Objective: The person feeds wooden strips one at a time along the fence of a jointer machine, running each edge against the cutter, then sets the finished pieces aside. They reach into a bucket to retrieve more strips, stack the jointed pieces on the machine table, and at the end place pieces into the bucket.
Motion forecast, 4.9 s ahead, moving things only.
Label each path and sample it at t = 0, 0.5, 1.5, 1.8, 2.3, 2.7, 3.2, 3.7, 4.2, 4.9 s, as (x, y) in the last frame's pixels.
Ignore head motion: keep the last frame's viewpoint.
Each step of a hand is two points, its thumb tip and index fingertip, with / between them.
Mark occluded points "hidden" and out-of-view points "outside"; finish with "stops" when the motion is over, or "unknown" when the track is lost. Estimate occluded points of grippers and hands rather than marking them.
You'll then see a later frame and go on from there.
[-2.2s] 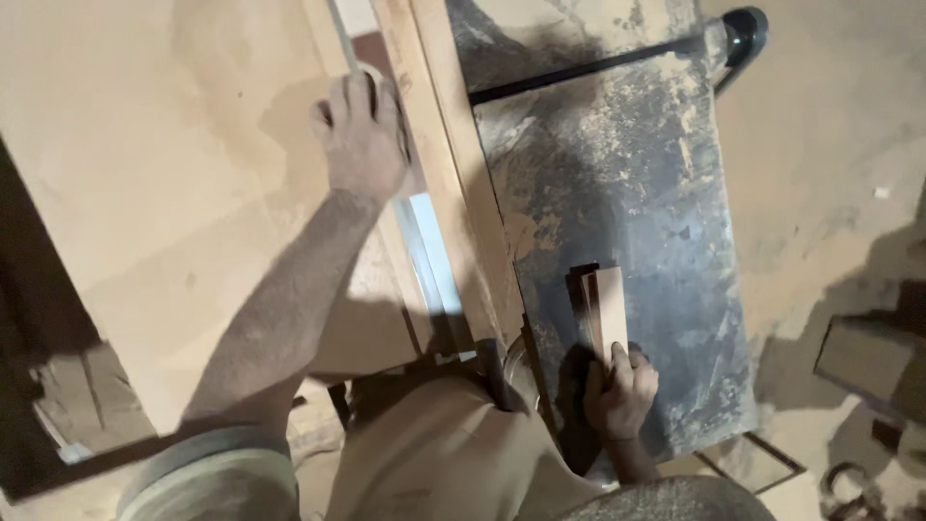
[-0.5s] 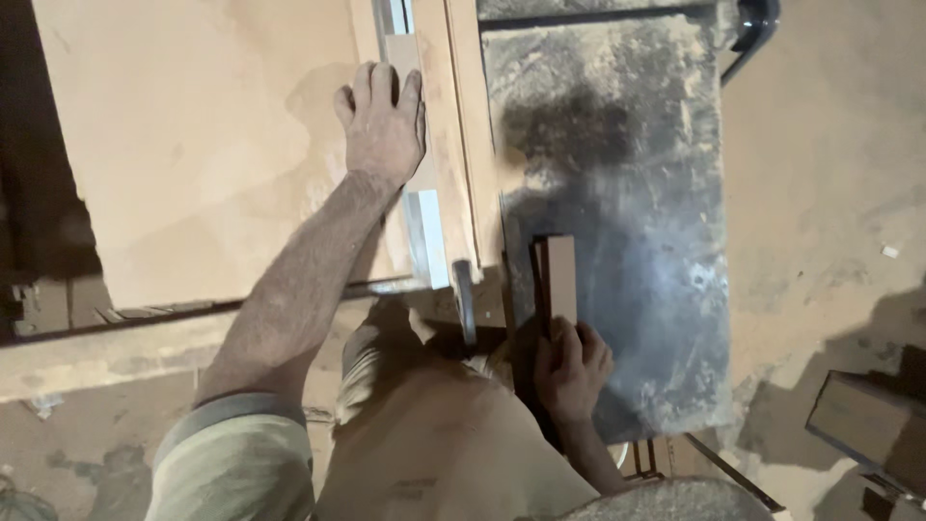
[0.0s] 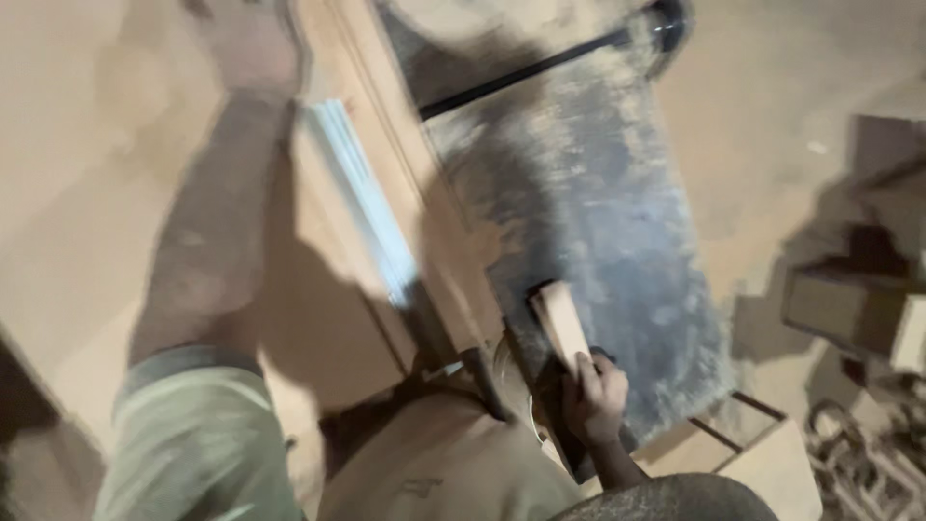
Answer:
thin wooden strip: (297, 36) outside hidden hidden hidden hidden hidden hidden hidden hidden
thin wooden strip: (556, 327) (467, 267) (357, 178) (330, 139) outside outside outside outside outside hidden
thin wooden strip: (567, 330) (491, 303) (565, 299) (568, 309) (581, 303) (417, 304) (394, 249) (358, 186) (293, 53) hidden
left hand: outside (435, 284)/(455, 230) (387, 226)/(369, 196) (349, 156)/(331, 122) outside (421, 345)/(394, 299) (409, 260)/(394, 230) (370, 193)/(350, 156) (297, 50)/(279, 11) (708, 439)/(748, 390)
right hand: (567, 373)/(578, 352) (507, 351)/(510, 323) (565, 350)/(573, 328) (568, 360)/(577, 337) (575, 350)/(588, 331) (448, 404)/(446, 369) (575, 416)/(570, 383) (567, 340)/(578, 321) (567, 345)/(586, 322) (531, 337)/(543, 328)

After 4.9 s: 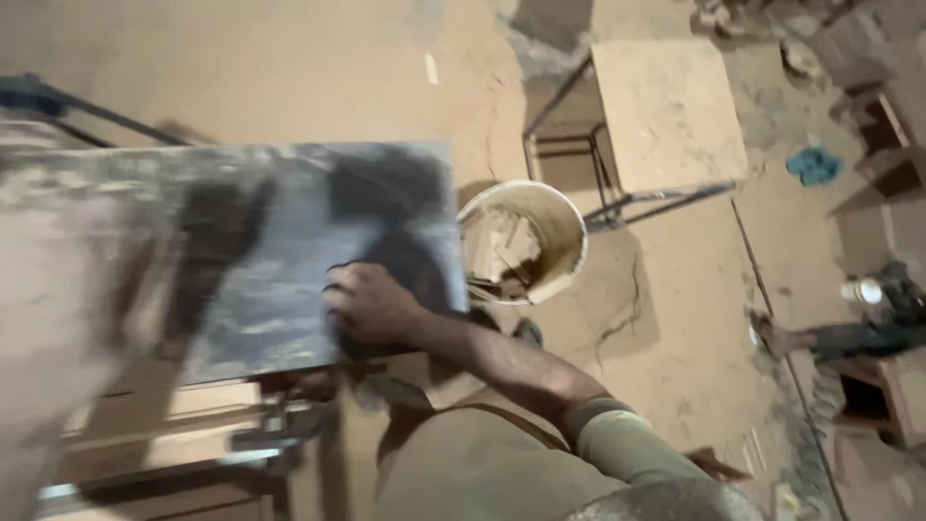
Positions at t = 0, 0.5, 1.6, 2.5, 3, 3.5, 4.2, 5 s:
bundle of wooden strips: (503, 249) (503, 249) hidden (500, 282) (510, 268) (502, 275) (503, 273) (518, 249)
left hand: (229, 311)/(206, 247) (520, 299)/(504, 279) (483, 239)/(483, 247) (487, 226)/(486, 234) (490, 219)/(489, 227) (492, 225)/(491, 234) (501, 222)/(499, 230) (524, 231)/(527, 239)
right hand: (333, 316)/(330, 301) (516, 315)/(512, 303) (484, 229)/(487, 230) (494, 277)/(507, 285) (514, 248)/(512, 254) (499, 245)/(501, 243) (490, 254)/(488, 256) (515, 228)/(508, 221)

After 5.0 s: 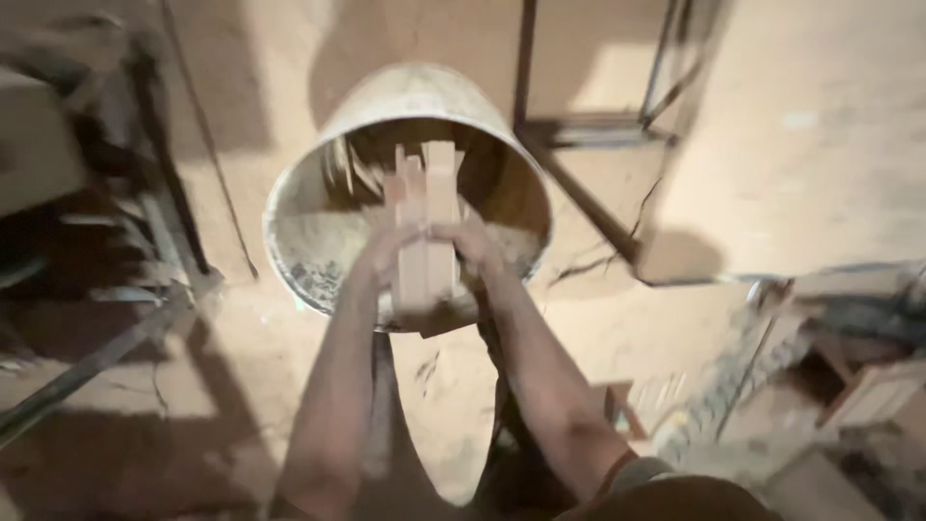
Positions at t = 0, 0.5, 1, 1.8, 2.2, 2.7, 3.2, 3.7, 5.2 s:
bundle of wooden strips: (425, 229) (359, 513) outside outside outside outside outside outside outside
left hand: (435, 212)/(449, 209) outside/(374, 500) outside outside outside outside outside outside outside
right hand: (410, 219)/(413, 176) outside/(350, 433) outside outside outside outside outside outside outside

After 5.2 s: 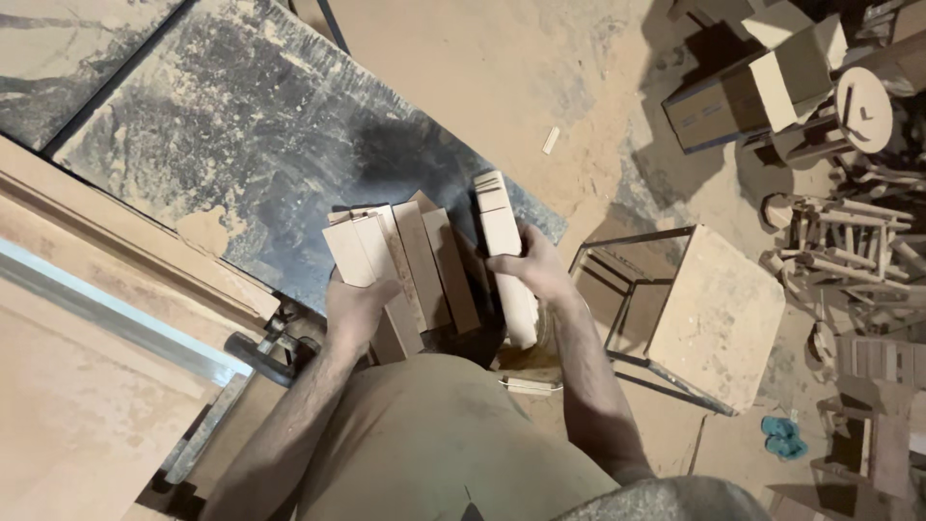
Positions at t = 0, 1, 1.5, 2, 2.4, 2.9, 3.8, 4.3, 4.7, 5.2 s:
bundle of wooden strips: (412, 275) (404, 281) (406, 283) (390, 281) (382, 285) (395, 281) (395, 286) (404, 286) (409, 276) (411, 283)
left hand: (396, 285)/(385, 257) (397, 283)/(386, 253) (397, 284)/(386, 252) (385, 285)/(379, 265) (380, 289)/(367, 265) (384, 287)/(370, 263) (391, 285)/(385, 269) stops
right hand: (490, 263)/(501, 224) (429, 306)/(449, 249) (463, 264)/(463, 264) (429, 319)/(459, 259) (422, 320)/(452, 246) (469, 308)/(485, 261) (425, 305)/(449, 253) (439, 297)/(440, 241) (473, 264)/(517, 198) (463, 278)/(424, 268)

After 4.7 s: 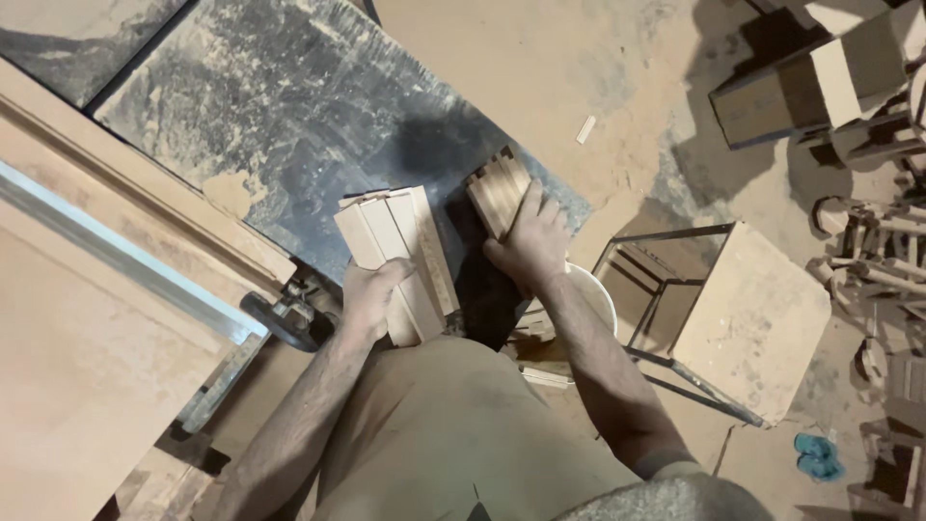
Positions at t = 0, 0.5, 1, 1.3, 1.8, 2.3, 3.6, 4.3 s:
bundle of wooden strips: (427, 253) (428, 260) (420, 259) (426, 264) (436, 253) (444, 238) (454, 243) (473, 227)
thin wooden strip: hidden hidden hidden hidden hidden hidden (412, 263) (328, 325)
left hand: (408, 264)/(405, 248) (409, 263)/(404, 247) (404, 265)/(405, 243) (402, 272)/(405, 241) (393, 259)/(393, 240) (409, 244)/(403, 230) (422, 246)/(418, 238) (321, 296)/(319, 278)
right hand: (493, 246)/(542, 180) (478, 254)/(440, 244) (457, 252)/(436, 233) (476, 275)/(438, 237) (492, 252)/(517, 185) (463, 240)/(521, 167) (447, 267)/(489, 178) (445, 264)/(476, 186)

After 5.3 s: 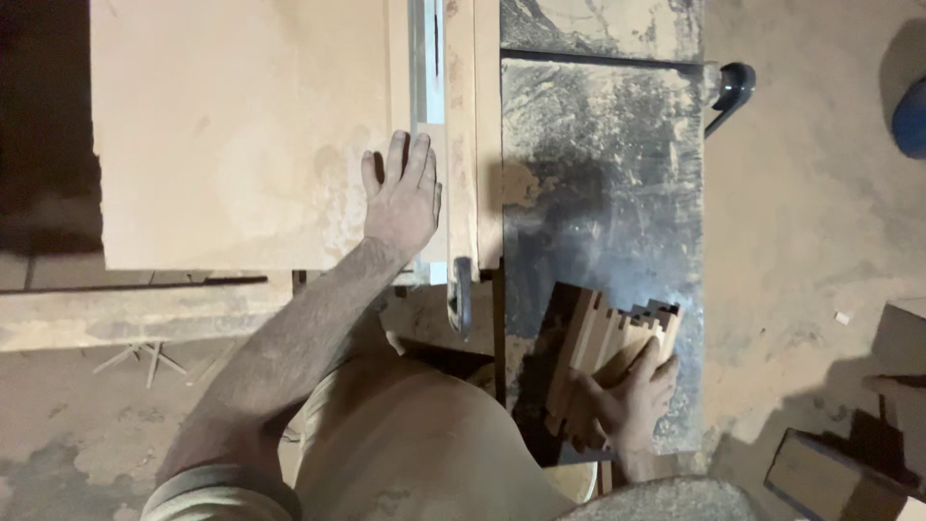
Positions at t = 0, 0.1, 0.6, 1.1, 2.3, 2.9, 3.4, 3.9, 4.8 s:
bundle of wooden strips: (611, 369) (612, 371) (614, 385) (590, 377) (599, 340) (602, 360) (600, 370) (582, 346) (587, 334)
thin wooden strip: (431, 192) (430, 173) (427, 3) hidden outside hidden hidden hidden hidden
thin wooden strip: hidden hidden hidden hidden (420, 211) (430, 117) outside outside outside
left hand: (433, 189)/(423, 153) (434, 174)/(424, 138) (426, 36)/outside (457, 70)/(468, 50) (410, 178)/(406, 142) (432, 130)/(427, 98) outside (528, 293)/(529, 261) (581, 343)/(556, 263)
right hand: (576, 373)/(661, 338) (575, 376)/(662, 342) (573, 410)/(661, 363) (549, 392)/(649, 349) (557, 339)/(643, 308) (566, 371)/(649, 341) (561, 381)/(645, 352) (549, 353)/(638, 326) (571, 365)/(648, 305)

